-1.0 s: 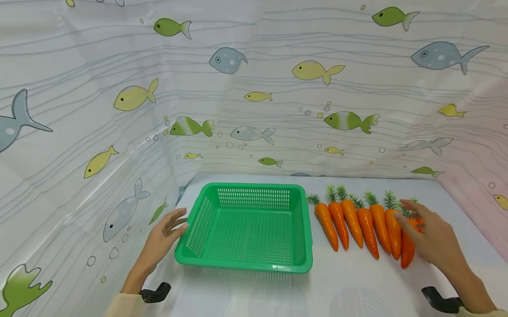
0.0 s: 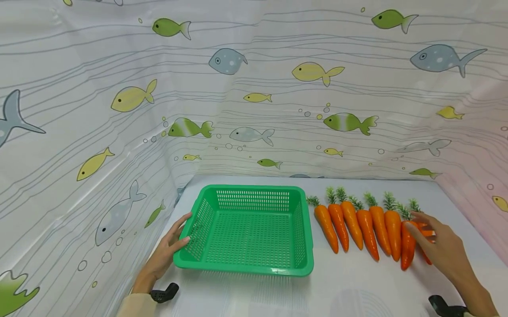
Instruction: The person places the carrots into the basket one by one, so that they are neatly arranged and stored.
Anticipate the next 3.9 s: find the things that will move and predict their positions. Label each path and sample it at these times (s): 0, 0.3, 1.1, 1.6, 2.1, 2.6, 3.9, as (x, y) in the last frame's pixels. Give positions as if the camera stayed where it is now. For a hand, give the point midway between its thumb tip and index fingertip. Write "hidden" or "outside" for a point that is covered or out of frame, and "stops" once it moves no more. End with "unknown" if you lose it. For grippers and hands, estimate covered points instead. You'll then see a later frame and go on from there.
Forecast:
right hand: (406, 222) (409, 224) (411, 225) (415, 225) (417, 228) (421, 226) (422, 222)

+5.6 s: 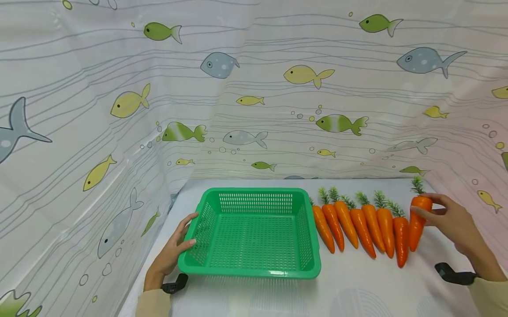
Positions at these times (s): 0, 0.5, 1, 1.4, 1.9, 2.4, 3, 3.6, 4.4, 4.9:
orange toy carrot: (418, 221) (399, 216) (389, 217) (384, 220) (381, 219) (367, 218) (345, 215) (316, 217) (281, 221) (262, 222)
right hand: (417, 203) (395, 197) (387, 198) (381, 199) (377, 198) (362, 198) (340, 195) (308, 197) (271, 202) (250, 205)

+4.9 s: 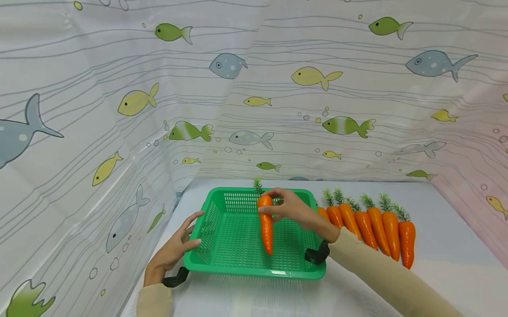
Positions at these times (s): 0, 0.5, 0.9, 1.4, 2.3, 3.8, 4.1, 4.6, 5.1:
orange toy carrot: (267, 223) (244, 228) (234, 233) (226, 237) (219, 240) stops
right hand: (256, 205) (234, 212) (225, 218) (218, 224) (219, 218) (346, 185) (371, 196) (398, 210) (408, 218)

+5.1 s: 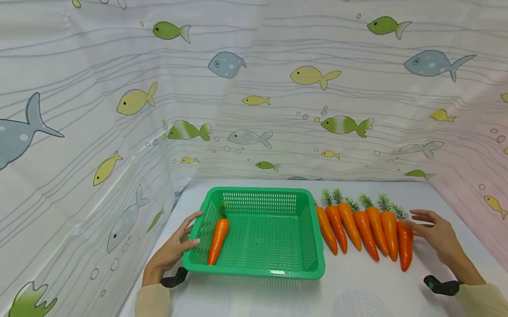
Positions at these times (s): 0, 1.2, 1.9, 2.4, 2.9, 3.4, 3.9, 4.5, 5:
orange toy carrot: (406, 244) (409, 240) (405, 221) (394, 215) (373, 211) (351, 209) (334, 209) (307, 212) (280, 216)
right hand: (406, 218) (406, 222) (404, 205) (393, 198) (370, 194) (348, 190) (329, 190) (299, 194) (272, 196)

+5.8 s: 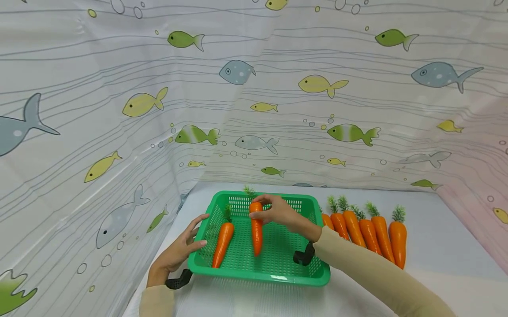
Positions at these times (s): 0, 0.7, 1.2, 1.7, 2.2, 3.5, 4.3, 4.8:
orange toy carrot: (256, 227) (242, 238) (239, 241) (237, 244) stops
right hand: (247, 211) (233, 224) (230, 226) (230, 231) (237, 219) (331, 202) (383, 218) (397, 223)

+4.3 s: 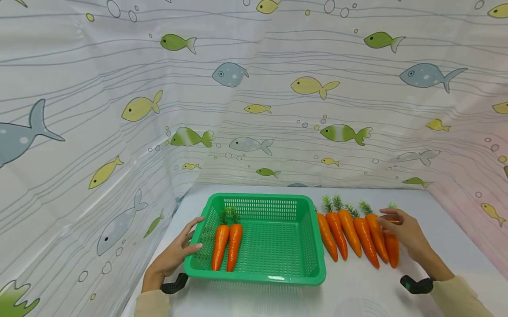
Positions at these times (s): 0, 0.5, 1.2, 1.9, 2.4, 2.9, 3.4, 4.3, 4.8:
orange toy carrot: (392, 245) (392, 245) (393, 242) (394, 241) (400, 232) (386, 223) (371, 219) (335, 219) (315, 220)
right hand: (376, 216) (390, 220) (387, 225) (388, 223) (395, 213) (383, 203) (366, 197) (329, 196) (309, 198)

